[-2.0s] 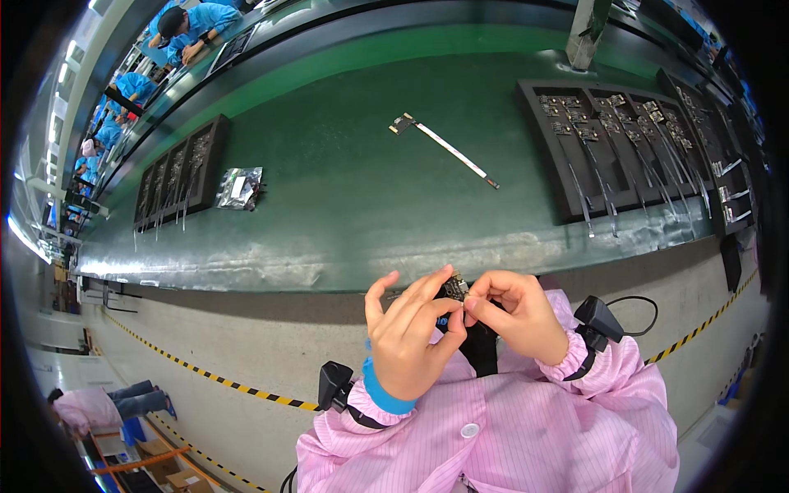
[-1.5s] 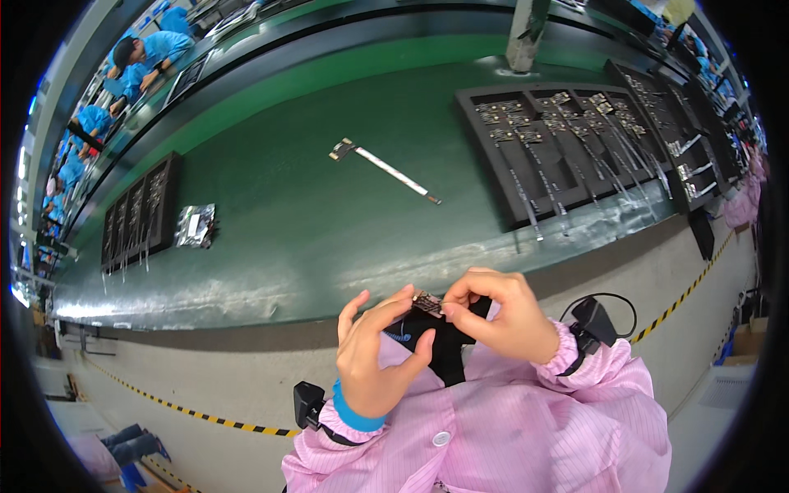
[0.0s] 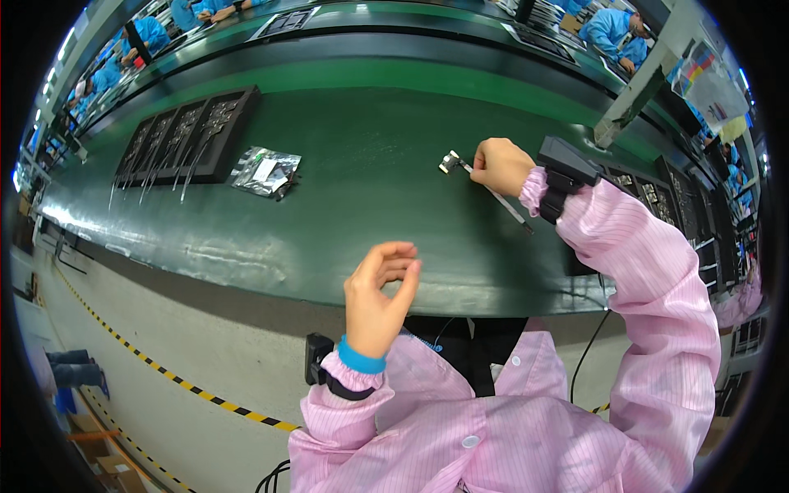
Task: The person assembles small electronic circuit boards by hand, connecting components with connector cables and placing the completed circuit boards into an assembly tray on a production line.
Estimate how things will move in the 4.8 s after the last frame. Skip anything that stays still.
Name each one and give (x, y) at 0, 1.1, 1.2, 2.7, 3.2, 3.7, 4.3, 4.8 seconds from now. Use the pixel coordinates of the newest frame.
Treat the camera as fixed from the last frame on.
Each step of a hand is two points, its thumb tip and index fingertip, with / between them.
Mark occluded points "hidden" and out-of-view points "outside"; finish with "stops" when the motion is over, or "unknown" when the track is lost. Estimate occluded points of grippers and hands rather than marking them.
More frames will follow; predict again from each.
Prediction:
small circuit board with ribbon cable: (450, 161) (287, 287) (291, 285) (422, 319) (505, 326) (546, 311) stops
thin connector wire: hidden (350, 157) (361, 160) (461, 321) (514, 333) (531, 312) (537, 318) (534, 321)
left hand: (414, 263)/(406, 244) (329, 272)/(321, 256) (332, 271)/(324, 254) (428, 295)/(435, 285) (493, 323)/(495, 319) (521, 316)/(523, 312) (521, 323)/(523, 301) (522, 324)/(525, 304)
right hand: (476, 174)/(484, 174) (366, 157)/(376, 152) (380, 159)/(390, 154) (484, 320)/(486, 311) (526, 340)/(530, 326) (537, 321)/(542, 313) (542, 325)/(549, 315) (539, 326)/(548, 321)

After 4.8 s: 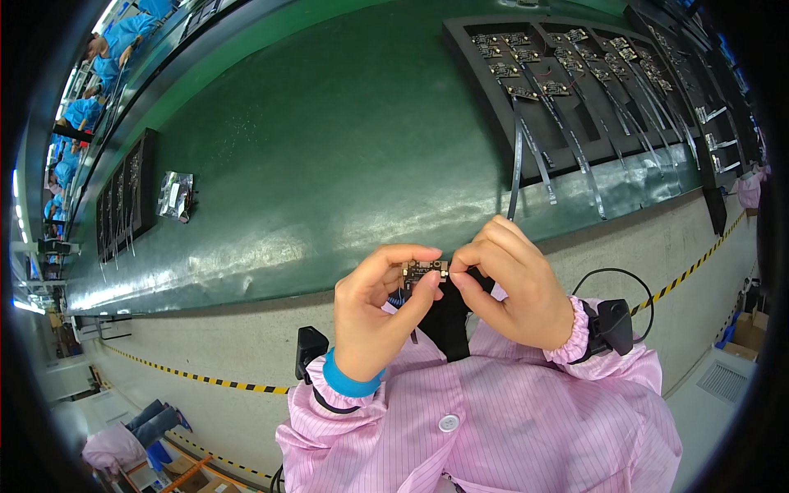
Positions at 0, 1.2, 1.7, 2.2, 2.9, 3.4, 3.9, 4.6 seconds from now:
small circuit board with ribbon cable: (424, 272) (424, 273) (425, 272) (425, 274) (442, 271) (427, 267) (419, 269) (417, 273)
left hand: (434, 279)/(434, 251) (433, 281)/(433, 254) (432, 279)/(429, 253) (429, 279)/(428, 256) (425, 293)/(419, 261) (430, 296)/(426, 287) (425, 299)/(421, 290) (421, 301)/(418, 294)
right hand: (463, 277)/(468, 272) (460, 276)/(463, 270) (459, 278)/(463, 270) (457, 279)/(464, 272) (462, 286)/(459, 284) (450, 285)/(446, 281) (439, 287)/(431, 283) (432, 289)/(424, 286)

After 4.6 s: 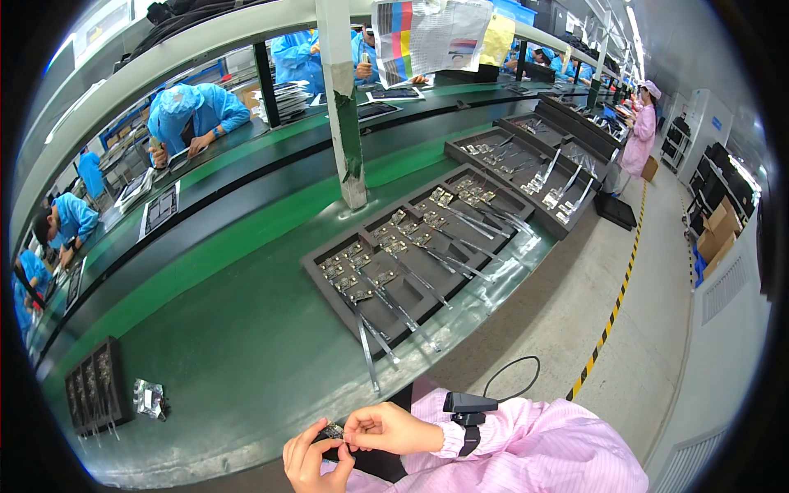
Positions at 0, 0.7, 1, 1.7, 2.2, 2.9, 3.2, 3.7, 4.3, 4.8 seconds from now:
small circuit board with ribbon cable: (334, 431) (334, 437) (340, 424) (342, 429) (423, 352) (425, 279) (429, 291) (436, 292) stops
small circuit board with ribbon cable: (383, 279) (383, 279) (383, 279) (383, 279) (383, 279) (383, 279) (383, 279) (383, 279) (383, 279) (376, 260)
left hand: (342, 447)/(336, 442) (343, 450)/(334, 445) (350, 444)/(337, 438) (351, 446)/(343, 442) (354, 446)/(327, 424) (364, 303)/(349, 293) (361, 301)/(359, 286) (353, 301)/(347, 284) (384, 300)/(390, 293) (385, 300)/(393, 288)
right hand: (351, 439)/(346, 439) (350, 444)/(347, 444) (358, 430)/(357, 433) (358, 437)/(358, 436) (434, 342)/(433, 343) (425, 261)/(435, 270) (428, 273)/(430, 284) (435, 275)/(435, 286) (438, 269)/(440, 279) (439, 272)/(441, 281)

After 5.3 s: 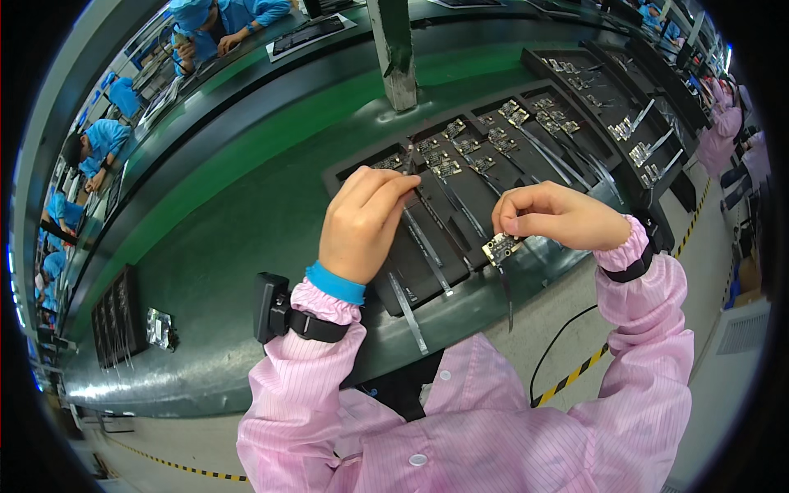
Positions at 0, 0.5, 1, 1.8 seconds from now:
small circuit board with ribbon cable: (501, 248) (491, 246) (488, 245) (419, 200)
small circuit board with ribbon cable: (408, 163) (408, 178) (409, 190) (374, 211)
left hand: (404, 196)/(413, 180) (406, 236)/(416, 219) (402, 229)/(413, 216) (363, 249)/(363, 237)
right hand: (506, 226)/(504, 238) (497, 226)/(495, 236) (495, 224)/(493, 236) (431, 198)/(437, 194)

